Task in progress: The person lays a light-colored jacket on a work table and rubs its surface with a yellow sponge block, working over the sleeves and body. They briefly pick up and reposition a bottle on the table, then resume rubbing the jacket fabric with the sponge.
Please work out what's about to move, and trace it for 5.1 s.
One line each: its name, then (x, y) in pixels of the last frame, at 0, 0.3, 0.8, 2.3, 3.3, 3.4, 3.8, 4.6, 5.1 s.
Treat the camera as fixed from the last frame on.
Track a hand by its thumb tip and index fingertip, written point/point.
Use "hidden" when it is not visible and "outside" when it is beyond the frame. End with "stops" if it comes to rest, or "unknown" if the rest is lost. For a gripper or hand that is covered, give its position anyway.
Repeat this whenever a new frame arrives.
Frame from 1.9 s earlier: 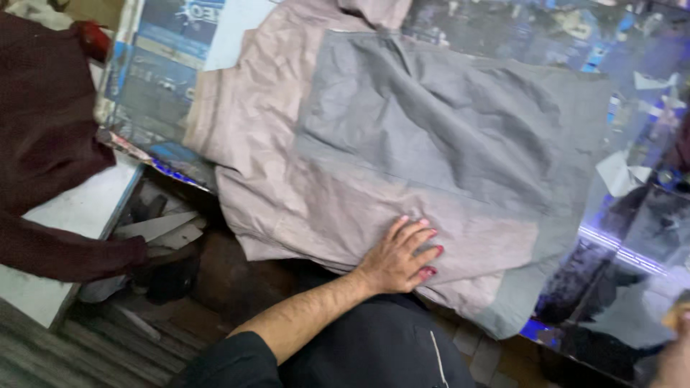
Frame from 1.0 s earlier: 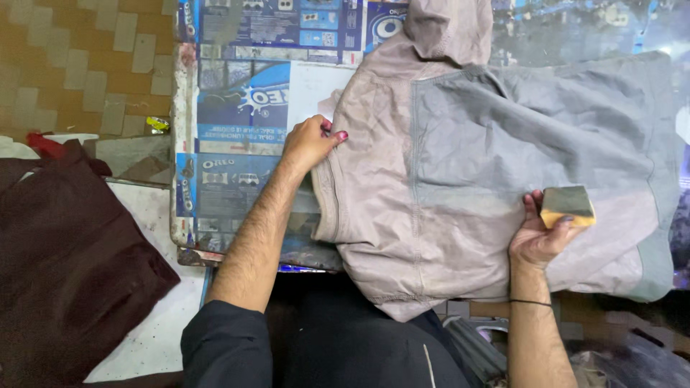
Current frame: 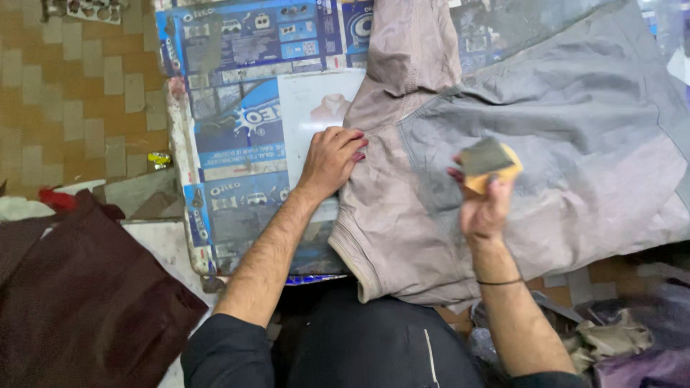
grey and beige jacket: (507, 162) (508, 161) (510, 155) (496, 149) stops
yellow sponge block: (491, 164) (498, 148) (484, 124) (423, 163) (427, 147) (425, 147) (436, 165) (428, 144) (412, 151)
left hand: (362, 158)/(365, 141) (363, 145)/(366, 108) (375, 150)/(358, 129) (374, 206)/(368, 138) (381, 208)/(373, 137) (382, 208)/(374, 137) (383, 195)/(377, 137) (381, 190)/(385, 123) (374, 180)/(374, 116)
right hand: (495, 183)/(497, 152) (505, 155)/(506, 131) (499, 135)/(475, 105) (403, 176)/(401, 160) (413, 153)/(416, 145) (413, 154)/(416, 146) (422, 168)/(431, 155) (423, 147)/(427, 137) (405, 153)/(411, 142)

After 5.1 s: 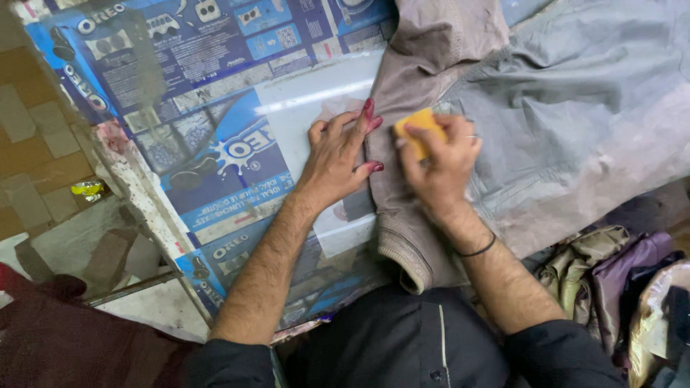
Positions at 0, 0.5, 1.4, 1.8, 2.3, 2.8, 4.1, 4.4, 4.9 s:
grey and beige jacket: (548, 121) (548, 121) (548, 121) (548, 121) (548, 121) (545, 142) (539, 155) stops
yellow sponge block: (419, 133) (409, 135) (419, 126) (412, 147) (433, 166) (396, 139) (390, 192) (393, 198) (392, 197)
left hand: (379, 171)/(370, 103) (377, 171)/(371, 101) (352, 127)/(366, 76) (355, 126)/(369, 73) (400, 212)/(378, 201) (392, 222)/(378, 223) (378, 225)/(370, 219) stops
right hand: (411, 136)/(417, 123) (400, 137)/(402, 127) (397, 146)/(397, 133) (405, 181)/(397, 165) (435, 180)/(433, 160) (402, 167)/(381, 160) (399, 195)/(384, 191) (400, 206)/(390, 201) (406, 204)/(392, 206)

